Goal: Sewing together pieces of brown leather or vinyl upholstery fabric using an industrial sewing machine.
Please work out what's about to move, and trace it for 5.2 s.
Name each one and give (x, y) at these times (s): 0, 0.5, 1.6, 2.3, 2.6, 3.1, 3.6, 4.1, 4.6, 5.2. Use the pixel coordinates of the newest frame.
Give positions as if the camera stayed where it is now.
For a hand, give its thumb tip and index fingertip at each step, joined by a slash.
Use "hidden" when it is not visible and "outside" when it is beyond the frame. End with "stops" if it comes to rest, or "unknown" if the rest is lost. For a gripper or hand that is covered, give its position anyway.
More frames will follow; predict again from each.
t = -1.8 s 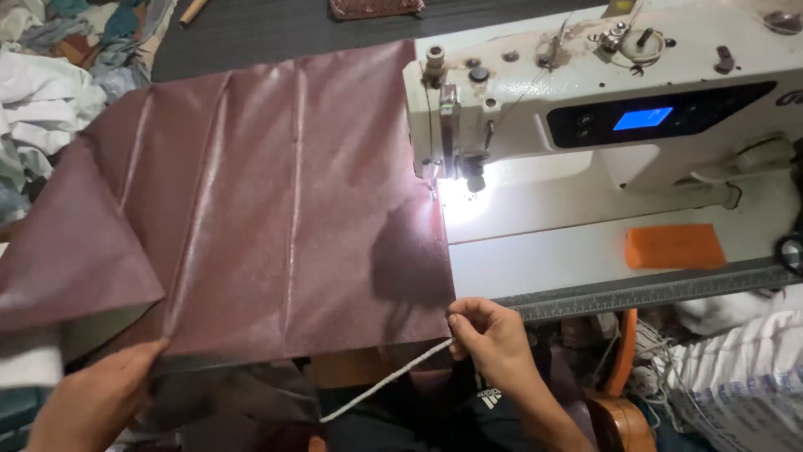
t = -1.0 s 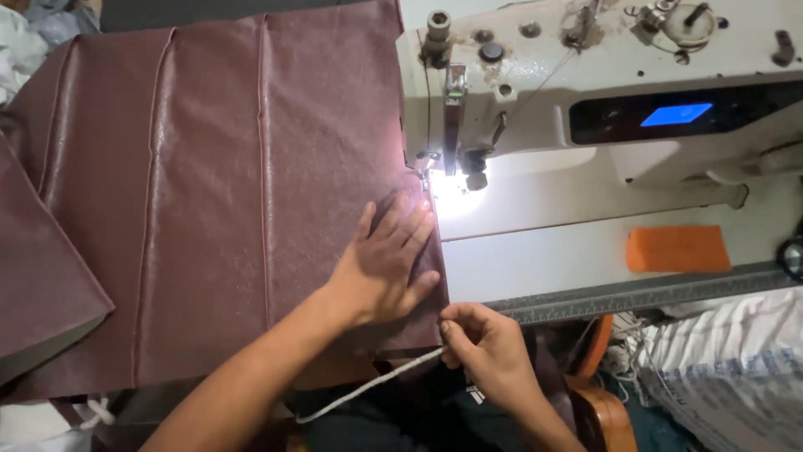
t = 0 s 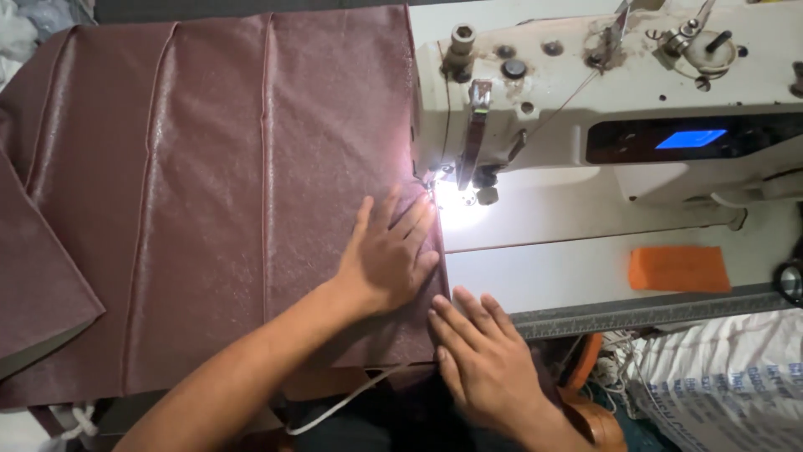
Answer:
brown leather panel: (216, 201) (225, 205) (215, 207) (216, 207) (216, 210) (216, 202) (213, 205) (216, 193) (219, 179) (226, 157)
white piping cord: (345, 401) (354, 400) (457, 419) (463, 417) (463, 415) (437, 396) (381, 330) stops
left hand: (432, 259)/(427, 208) (445, 288)/(434, 213) (439, 362)/(438, 297) (450, 346)/(443, 300) (447, 346)/(438, 295) (433, 321)/(433, 282) (434, 324)/(432, 282) (428, 227)/(425, 231) (429, 228)/(429, 212) (425, 208)/(419, 193)
right hand: (443, 351)/(434, 314) (391, 398)/(382, 365) (464, 439)/(447, 398) (462, 449)/(452, 406) (461, 446)/(452, 401) (459, 430)/(449, 397) (466, 252)/(436, 233) (466, 272)/(440, 254) (465, 276)/(439, 251) (457, 271)/(429, 233)

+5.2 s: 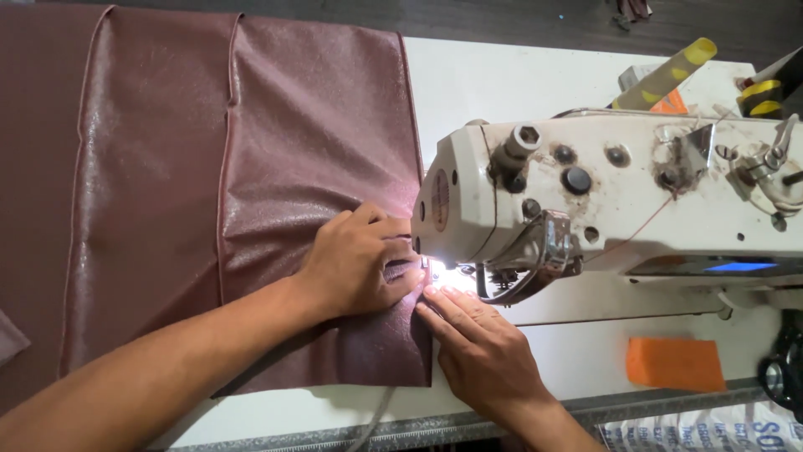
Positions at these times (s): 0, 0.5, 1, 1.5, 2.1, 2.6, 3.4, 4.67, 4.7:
brown leather panel: (176, 203) (176, 201) (173, 218) (165, 231) (174, 210) (156, 227) (168, 221) (183, 175) (186, 174)
white piping cord: (373, 423) (373, 423) outside outside outside outside outside (402, 448) (402, 447)
left hand: (415, 276)/(410, 257) (418, 268)/(416, 251) (419, 278)/(419, 257) (454, 376)/(450, 340) (429, 371)/(422, 344) (422, 336)/(412, 306) (424, 343)/(418, 283) (417, 273)/(411, 232) (417, 272)/(411, 231)
right hand: (444, 346)/(419, 305) (424, 451)/outside outside outside (478, 375)/(475, 336) (439, 422)/(425, 376) (434, 403)/(425, 363) (425, 387)/(423, 341) (425, 387)/(423, 340)

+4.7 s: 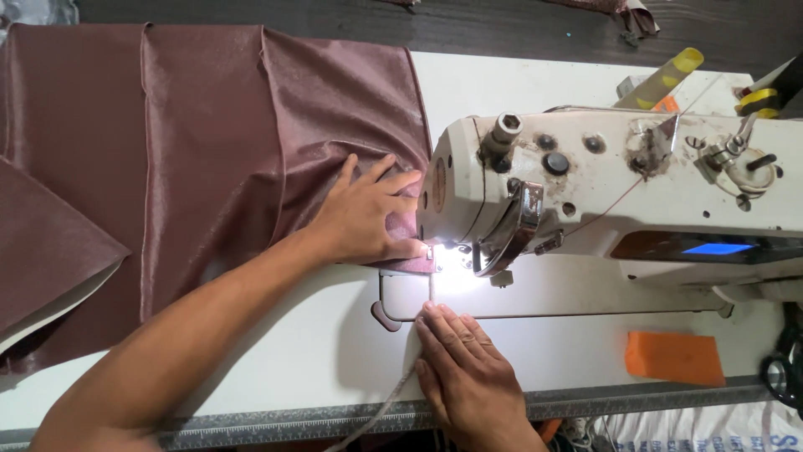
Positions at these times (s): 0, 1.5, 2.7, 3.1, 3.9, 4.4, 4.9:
brown leather panel: (213, 163) (244, 175) stops
brown leather panel: hidden hidden outside outside (9, 421) (188, 287) (205, 248)
white piping cord: (395, 392) (398, 435) hidden outside stops
left hand: (418, 256)/(414, 220) outside outside outside unknown
right hand: (422, 361)/(422, 318) (472, 349)/(468, 330) unknown

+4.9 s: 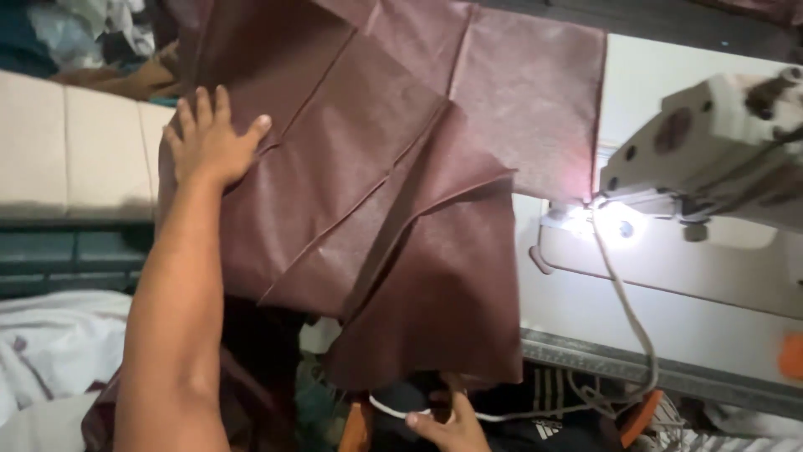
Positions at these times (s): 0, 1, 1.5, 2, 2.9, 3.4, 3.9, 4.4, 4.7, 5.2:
brown leather panel: (351, 188) (416, 326) (372, 291) (389, 318) (393, 354) (432, 388) (452, 379) (465, 378) (451, 376) (447, 371)
white piping cord: (646, 358) (646, 358) (646, 358) (646, 358) (646, 358) (646, 358) (646, 358) (646, 358) (668, 263) (652, 271)
left hand: (267, 124)/(216, 89) (205, 254)/(145, 220) (214, 200)/(150, 174) (188, 240)/(115, 213) (546, 352)/(530, 281) (583, 338)/(544, 307) (554, 346)/(532, 331) (541, 354)/(524, 340) (533, 360)/(513, 342) (559, 339)/(545, 314)
right hand: (417, 417)/(440, 374) outside/(728, 431) unknown

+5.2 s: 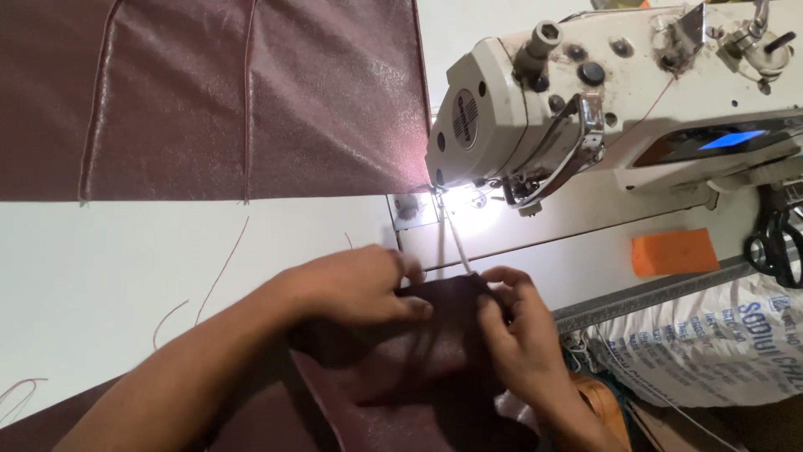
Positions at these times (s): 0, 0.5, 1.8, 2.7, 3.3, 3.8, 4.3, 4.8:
brown leather panel: (333, 392) (348, 388) (361, 372) (381, 366) (383, 338) (313, 347) (253, 335) (248, 305)
white piping cord: (459, 245) (453, 241) (449, 242) (465, 234) (465, 215) (461, 217) (463, 214) (503, 357)
left hand: (423, 318)/(415, 287) (461, 287)/(459, 284) (454, 270)/(447, 265) (439, 283)/(415, 258) (380, 305)/(371, 261) (146, 357)/(114, 367) (83, 193)/outside (406, 221)/(408, 197)
right hand: (480, 302)/(485, 280) (476, 315)/(476, 278) (469, 300)/(476, 262) (469, 258)/(495, 252) (475, 238)/(481, 236) (468, 234)/(485, 239) (475, 233)/(489, 239) (478, 223)/(479, 224)

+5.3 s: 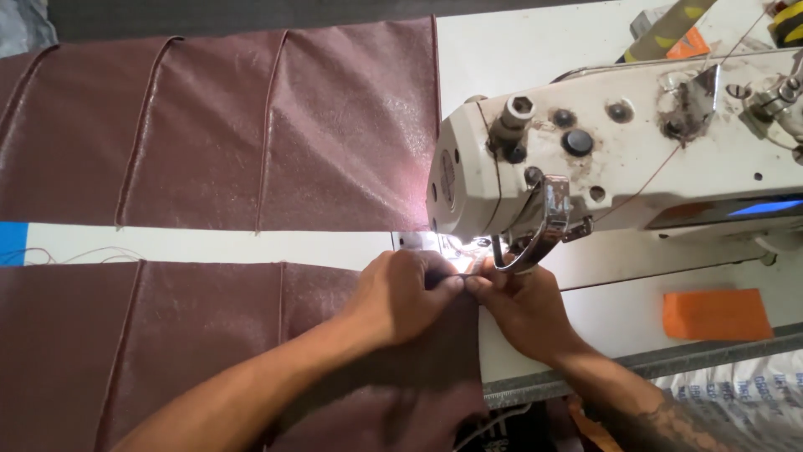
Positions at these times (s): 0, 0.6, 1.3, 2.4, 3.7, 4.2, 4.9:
brown leather panel: (226, 345) (227, 345) (232, 333) (220, 333) (218, 328) (216, 321) (223, 323)
white piping cord: (496, 421) (494, 420) (450, 260) (482, 437) (478, 433) (478, 427) (479, 415)
left hand: (460, 283)/(456, 276) (447, 269)/(437, 267) (457, 278)/(454, 264) (439, 266)/(425, 257) (436, 260)/(421, 245) (434, 251)/(421, 237) (437, 254)/(417, 245)
right hand: (474, 283)/(486, 288) (471, 262)/(474, 249) (478, 280)/(470, 267) (491, 306)/(483, 292) (480, 277)/(468, 263) (482, 287)/(467, 272) (490, 222)/(470, 206)

